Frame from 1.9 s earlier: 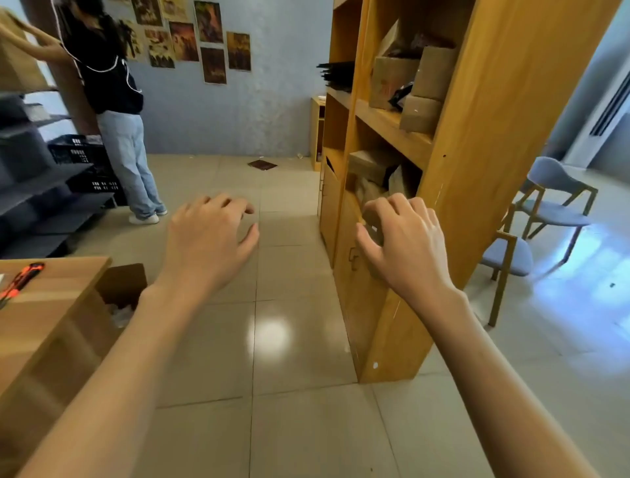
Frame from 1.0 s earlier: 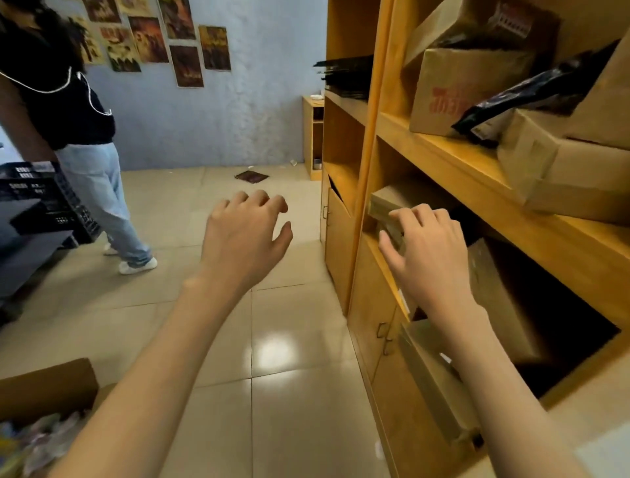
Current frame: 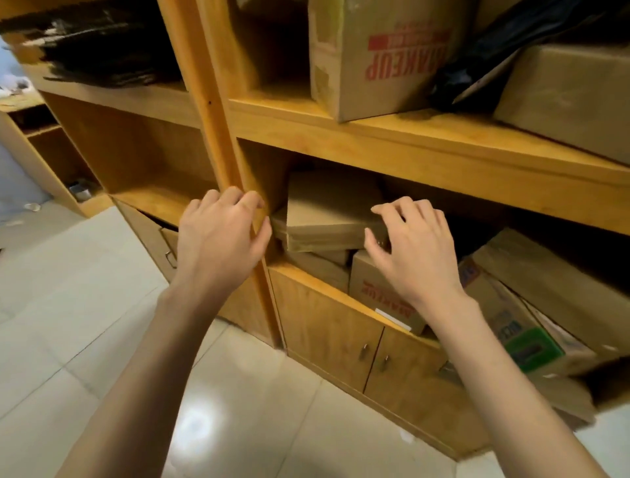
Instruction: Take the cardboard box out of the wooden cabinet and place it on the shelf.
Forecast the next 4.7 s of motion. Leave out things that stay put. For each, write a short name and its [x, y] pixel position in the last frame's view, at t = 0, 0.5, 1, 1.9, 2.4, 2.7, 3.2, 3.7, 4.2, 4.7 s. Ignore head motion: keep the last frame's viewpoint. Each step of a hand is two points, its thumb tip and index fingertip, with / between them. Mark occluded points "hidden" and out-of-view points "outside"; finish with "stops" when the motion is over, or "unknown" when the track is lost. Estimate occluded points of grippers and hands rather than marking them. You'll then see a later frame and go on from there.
cardboard box with yellow tape and 待处理 label: [332, 210] [332, 210] [332, 210] [332, 213] [324, 225] [316, 249] [360, 306] [484, 440] outside outside
left hand: [269, 211]/[259, 199] [289, 198]/[284, 191] [296, 218]/[293, 212] [301, 212]/[297, 220] [281, 227]/[284, 233] [264, 252]/[272, 256] [289, 300]/[280, 256] outside/[445, 443] outside/[414, 406] outside/[434, 461]
right hand: [370, 231]/[381, 214] [368, 221]/[378, 208] [358, 229]/[368, 220] [377, 211]/[396, 221] [371, 237]/[389, 244] [352, 281]/[367, 289] [402, 373]/[420, 378] outside outside outside

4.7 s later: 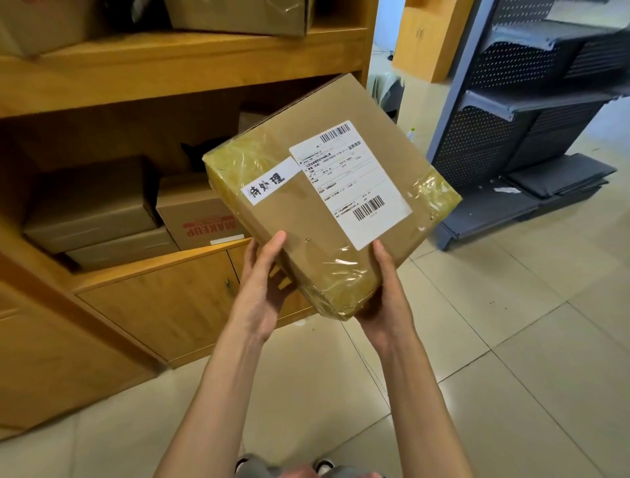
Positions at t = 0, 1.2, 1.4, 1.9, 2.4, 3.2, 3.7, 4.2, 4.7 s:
cardboard box with yellow tape and 待处理 label: [330, 194] [398, 163] [437, 146] [531, 86] [621, 87] outside outside outside outside
left hand: [291, 234]/[278, 230] [322, 203]/[302, 189] [362, 177]/[341, 164] [454, 105]/[444, 107] [548, 103]/[539, 101] outside outside outside outside
right hand: [369, 240]/[357, 243] [465, 233]/[454, 225] [491, 218]/[481, 214] [568, 150]/[554, 166] outside outside outside outside outside

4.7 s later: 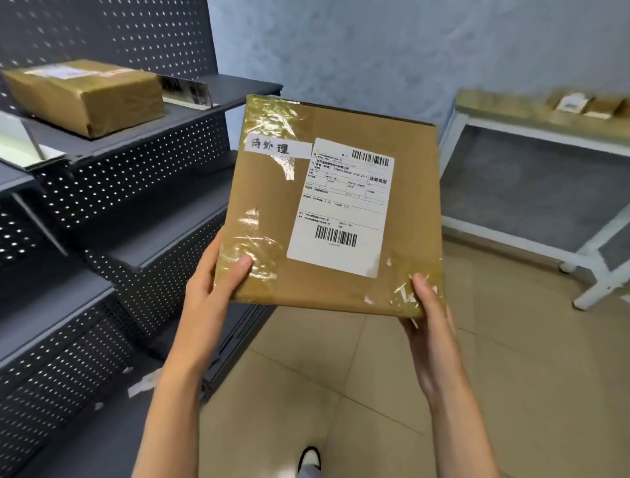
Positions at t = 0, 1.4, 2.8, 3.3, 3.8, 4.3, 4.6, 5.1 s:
cardboard box with yellow tape and 待处理 label: [334, 209] [273, 93] [204, 93] [201, 83] [197, 77] [197, 77] hidden hidden
left hand: [247, 257]/[247, 228] [295, 86]/[269, 76] [205, 62]/[197, 62] [216, 58]/[192, 54] [271, 111]/[261, 120] [272, 184]/[265, 193] [226, 263]/[219, 274] outside
right hand: [410, 281]/[403, 262] [349, 73]/[334, 85] [247, 50]/[243, 59] [260, 55]/[259, 52] [294, 110]/[290, 103] [282, 155]/[273, 150] [226, 192]/[212, 188] outside

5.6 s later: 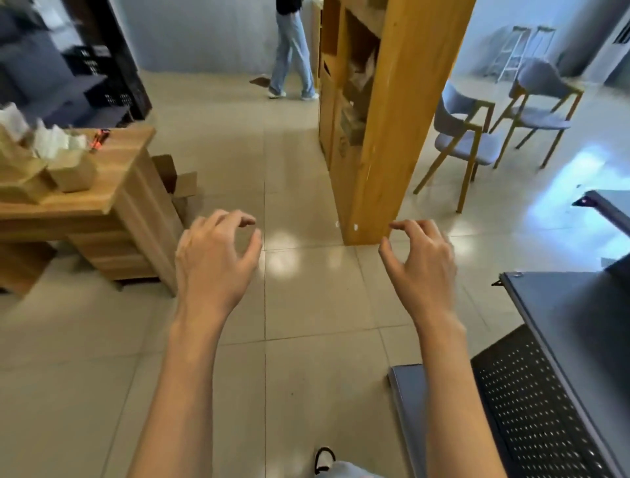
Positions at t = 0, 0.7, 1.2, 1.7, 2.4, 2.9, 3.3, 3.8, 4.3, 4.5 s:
left hand: [255, 229]/[251, 225] [249, 93]/[247, 92] [259, 64]/[259, 64] [264, 37]/[263, 36] [297, 28]/[298, 28] [325, 22]/[326, 23] [334, 32]/[336, 32] [345, 56]/[347, 56] [353, 61]/[348, 64] [350, 58]/[347, 59]
right hand: [383, 237]/[391, 225] [316, 99]/[321, 96] [306, 68]/[310, 66] [300, 39]/[305, 39] [315, 35]/[320, 36] [339, 30]/[344, 31] [343, 41]/[348, 41] [351, 57]/[361, 59] [360, 67]/[368, 74] [357, 65]/[366, 73]

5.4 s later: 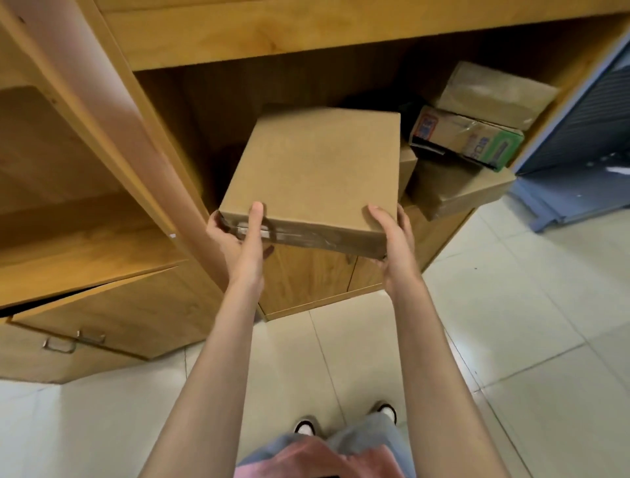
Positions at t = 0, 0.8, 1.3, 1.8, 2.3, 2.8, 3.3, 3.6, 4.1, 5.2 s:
cardboard box with 已完成 label: [317, 179] [485, 205] [516, 157] [555, 158] [628, 186] outside outside outside outside outside
left hand: [261, 201]/[216, 208] [450, 280]/[474, 208] [543, 246]/[453, 202] [592, 286]/[470, 211] [565, 248]/[492, 195] outside outside outside outside outside
right hand: [368, 207]/[390, 206] outside/[607, 232] [591, 264]/[554, 263] [598, 259]/[552, 252] outside outside outside outside outside outside

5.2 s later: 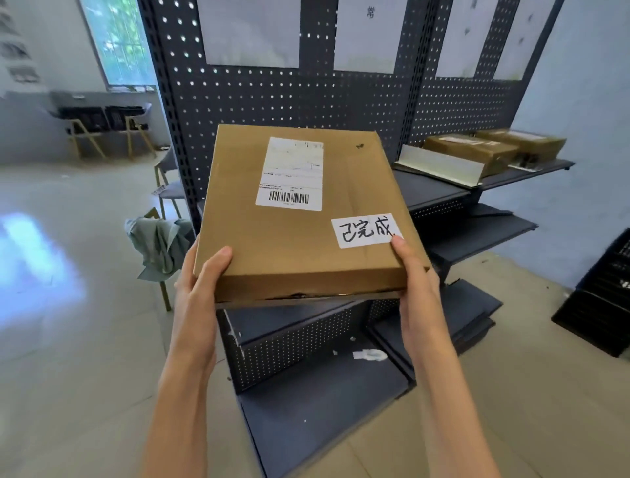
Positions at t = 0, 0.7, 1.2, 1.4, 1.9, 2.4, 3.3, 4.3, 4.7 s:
cardboard box with 已完成 label: [307, 214] [297, 174] [293, 183] [292, 184] [292, 184] [292, 184] hidden hidden hidden
left hand: [229, 254]/[224, 226] [248, 188]/[240, 186] [247, 191]/[241, 194] [245, 190]/[241, 195] [244, 189]/[224, 183] [169, 247]/[147, 241] unknown
right hand: [390, 240]/[395, 232] [341, 168]/[346, 169] [334, 171]/[332, 173] [331, 170]/[328, 173] [332, 169]/[337, 164] [283, 199]/[285, 184] unknown

